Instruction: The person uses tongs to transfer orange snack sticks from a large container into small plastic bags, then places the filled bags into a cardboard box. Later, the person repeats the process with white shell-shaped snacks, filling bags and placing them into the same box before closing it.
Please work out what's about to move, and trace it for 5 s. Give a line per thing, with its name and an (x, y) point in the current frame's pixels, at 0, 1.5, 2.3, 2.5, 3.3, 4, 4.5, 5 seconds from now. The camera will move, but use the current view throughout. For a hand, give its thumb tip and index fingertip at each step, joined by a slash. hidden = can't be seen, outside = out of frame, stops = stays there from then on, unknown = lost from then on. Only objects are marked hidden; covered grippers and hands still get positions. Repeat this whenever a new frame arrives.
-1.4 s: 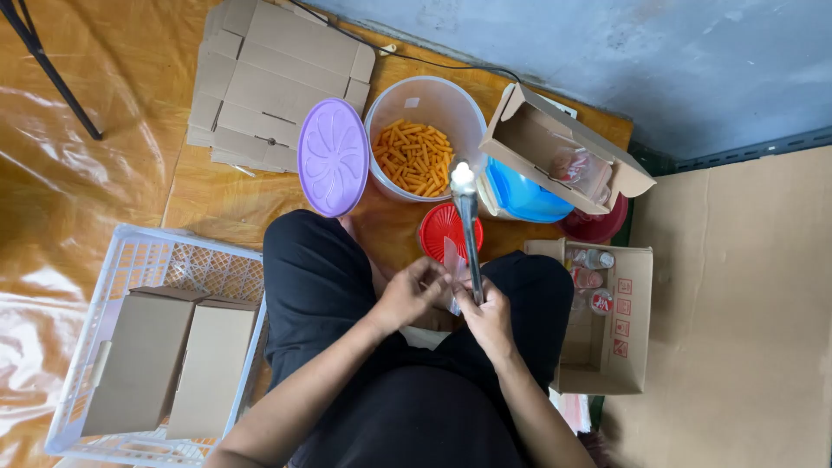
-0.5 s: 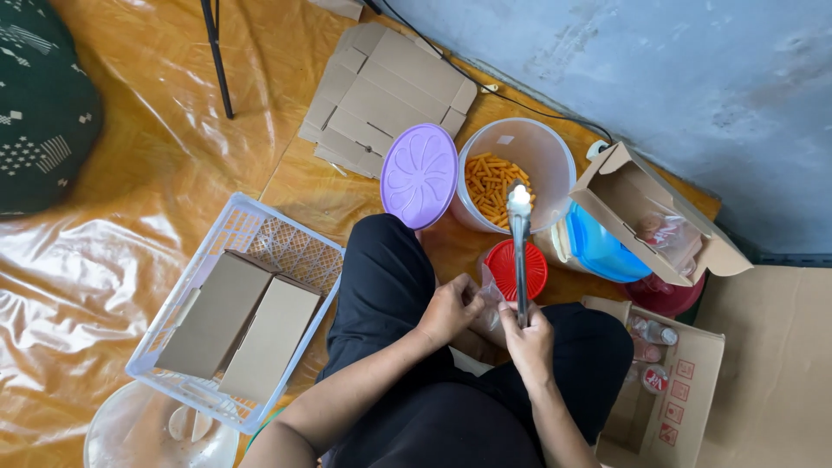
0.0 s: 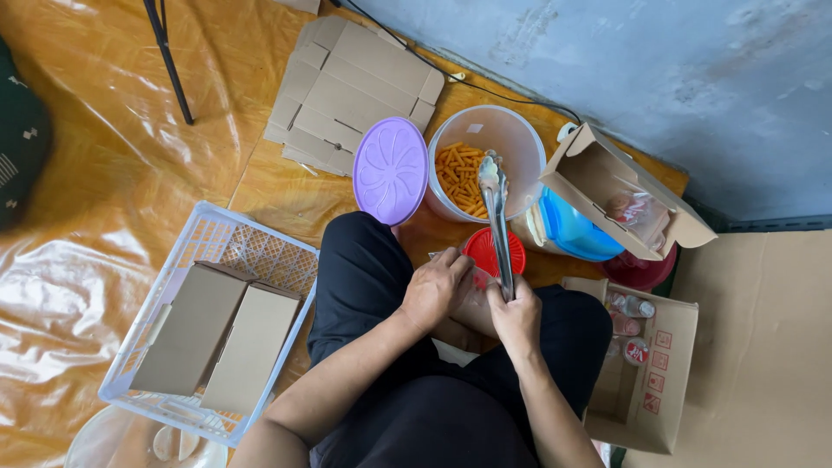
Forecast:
metal tongs: (499, 226) (480, 267) (522, 231) (496, 214) (484, 188) (490, 200) (484, 181) (481, 183)
small clear plastic bag: (474, 286) (460, 211) (417, 188) (431, 220) (426, 237) (406, 206) (407, 211) (403, 205)
left hand: (471, 272)/(468, 268) (446, 236)/(449, 231) (393, 188)/(395, 183) (406, 214)/(407, 212) (400, 230)/(401, 227) (378, 198)/(380, 196) (381, 201)/(382, 200) (377, 196)/(379, 195)
right hand: (491, 283)/(497, 290) (492, 281)/(470, 283) (519, 283)/(535, 268) (495, 259)/(513, 242) (478, 233)/(489, 229) (505, 237)/(510, 205) (501, 212)/(500, 185) (489, 218)/(499, 194)

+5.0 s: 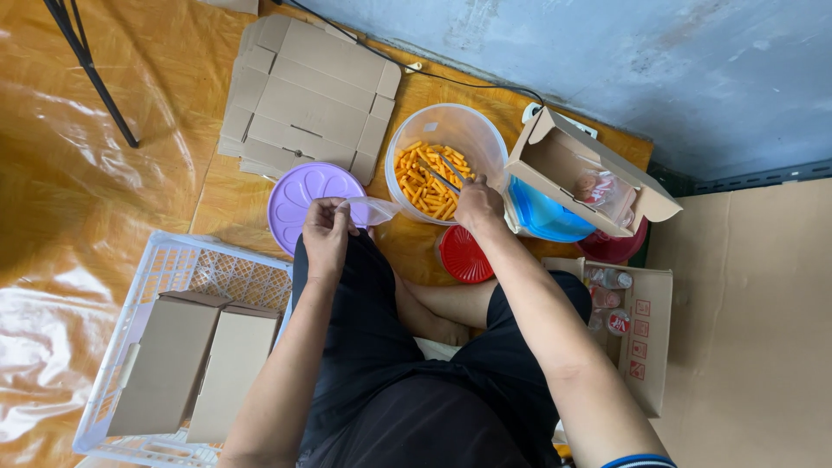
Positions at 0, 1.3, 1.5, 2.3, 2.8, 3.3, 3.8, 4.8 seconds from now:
metal tongs: (451, 175) (457, 191) (453, 188) (484, 224) (484, 226) (483, 242) (485, 226) (475, 222)
small clear plastic bag: (372, 211) (415, 163) (415, 163) (424, 163) (431, 173) (428, 178) (435, 184) (433, 186)
left hand: (344, 205)/(345, 203) (391, 164)/(392, 167) (392, 165)/(392, 168) (397, 163)/(396, 169) (412, 171)/(409, 177) (413, 171)/(410, 176) (425, 181)/(420, 180) (425, 180)/(420, 184)
right hand: (462, 211)/(470, 184) (462, 210)/(472, 196) (457, 210)/(469, 195) (506, 268)/(510, 243) (501, 283)/(505, 251) (512, 292)/(510, 260) (523, 267)/(518, 238) (513, 270)/(511, 233)

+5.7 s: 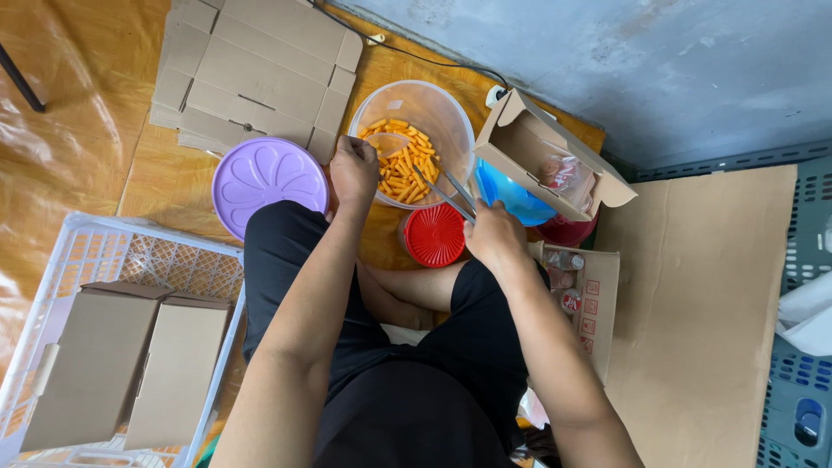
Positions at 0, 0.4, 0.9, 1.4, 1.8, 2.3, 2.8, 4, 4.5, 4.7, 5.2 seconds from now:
metal tongs: (459, 198) (429, 181) (435, 181) (455, 210) (435, 208) (445, 211) (466, 205) (462, 193) (465, 216) (460, 209) (454, 197)
right hand: (467, 227)/(479, 207) (440, 199)/(451, 194) (443, 198)/(451, 190) (470, 256)/(478, 229) (457, 254)/(462, 224) (470, 257)/(477, 228) (478, 241)/(489, 217) (477, 222)/(482, 204) (500, 255)/(498, 233) (497, 245)/(492, 226) (486, 237)/(485, 219)

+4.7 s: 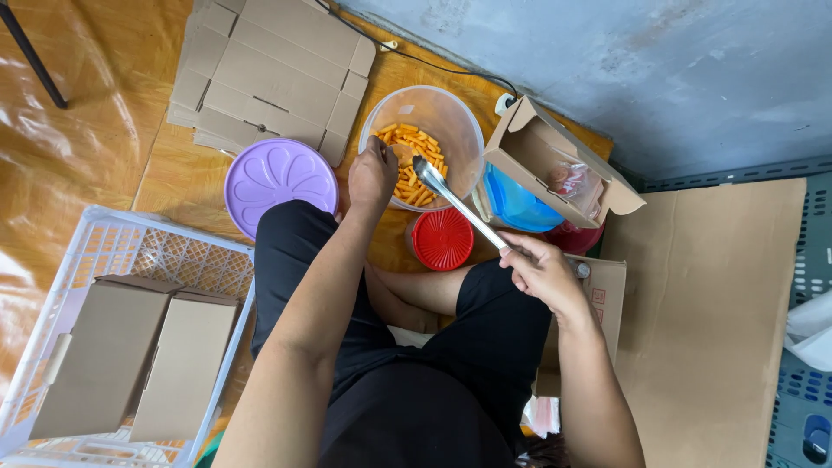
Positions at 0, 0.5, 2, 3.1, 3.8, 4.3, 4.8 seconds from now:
metal tongs: (471, 214) (465, 202) (458, 207) (453, 177) (472, 190) (472, 194) (458, 204)
right hand: (506, 250)/(501, 232) (495, 243)/(495, 225) (498, 251)/(493, 224) (459, 192)/(467, 187) (491, 218)/(493, 206) (495, 240)/(496, 217) (480, 247)/(481, 225)

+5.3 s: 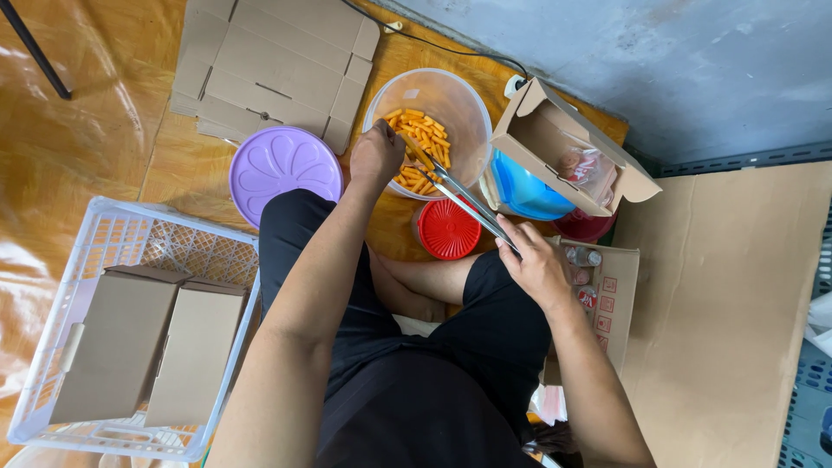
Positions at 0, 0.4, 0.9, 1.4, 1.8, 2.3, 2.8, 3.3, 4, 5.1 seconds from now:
metal tongs: (465, 199) (471, 200) (481, 193) (494, 191) (463, 175) (448, 161) (465, 176) (475, 189) (415, 218) (358, 199)
small clear plastic bag: (411, 152) (412, 154) (411, 147) (402, 133) (388, 132) (376, 118) (381, 112) (390, 112) (294, 138) (300, 161)
round purple lid: (286, 179) (286, 179) (286, 179) (286, 179) (286, 179) (286, 179) (286, 179) (286, 179) (286, 179) (252, 164)
left hand: (395, 139)/(391, 144) (401, 144)/(394, 145) (394, 138)/(389, 142) (382, 127)/(379, 131) (358, 127)/(360, 131) (353, 126)/(355, 130) (355, 115)/(357, 120) (365, 109)/(368, 116) (250, 154)/(253, 160) (255, 176)/(256, 180)
right hand: (498, 241)/(496, 221) (500, 235)/(496, 212) (505, 238)/(509, 213) (507, 229)/(516, 209) (478, 207)/(488, 189) (455, 179)/(465, 171) (482, 212)/(488, 195) (491, 234)/(498, 214) (446, 260)/(447, 236) (381, 218)/(380, 210)

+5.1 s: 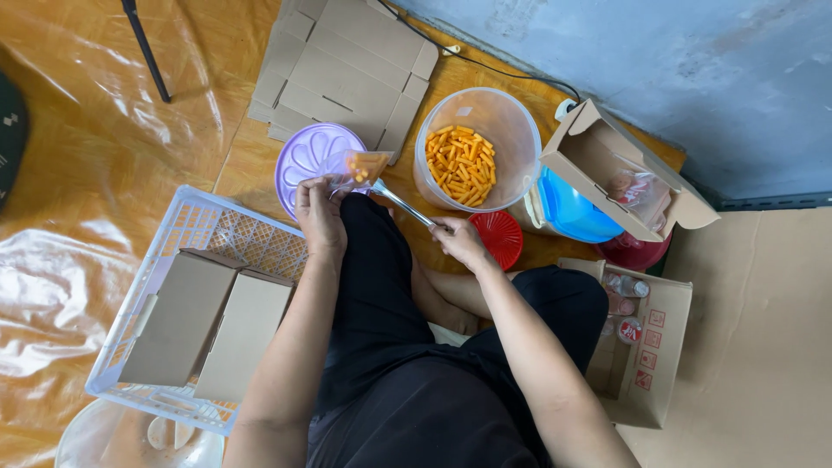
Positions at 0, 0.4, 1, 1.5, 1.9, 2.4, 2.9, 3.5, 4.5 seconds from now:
metal tongs: (410, 209) (414, 177) (522, 263) (516, 266) (546, 266) (506, 208) (486, 143) (496, 150) (496, 150)
small clear plastic bag: (363, 169) (353, 180) (360, 181) (360, 181) (361, 181) (360, 183) (378, 205) (428, 218) (494, 261)
round purple lid: (321, 169) (327, 113) (476, 150) (481, 151) stops
left hand: (323, 180)/(322, 184) (311, 191)/(312, 196) (323, 186)/(323, 192) (325, 186)/(325, 190) (327, 186)/(326, 188) (323, 184)/(324, 186) (337, 203)/(337, 207) (407, 196)/(410, 205) (482, 236)/(477, 241)
right hand: (430, 229)/(429, 221) (438, 213)/(439, 203) (530, 310)/(521, 301) (527, 311)/(520, 302) (564, 316)/(556, 308) (508, 257)/(526, 236) (483, 189)/(501, 178) (464, 217)/(485, 176) (528, 261)/(527, 262)

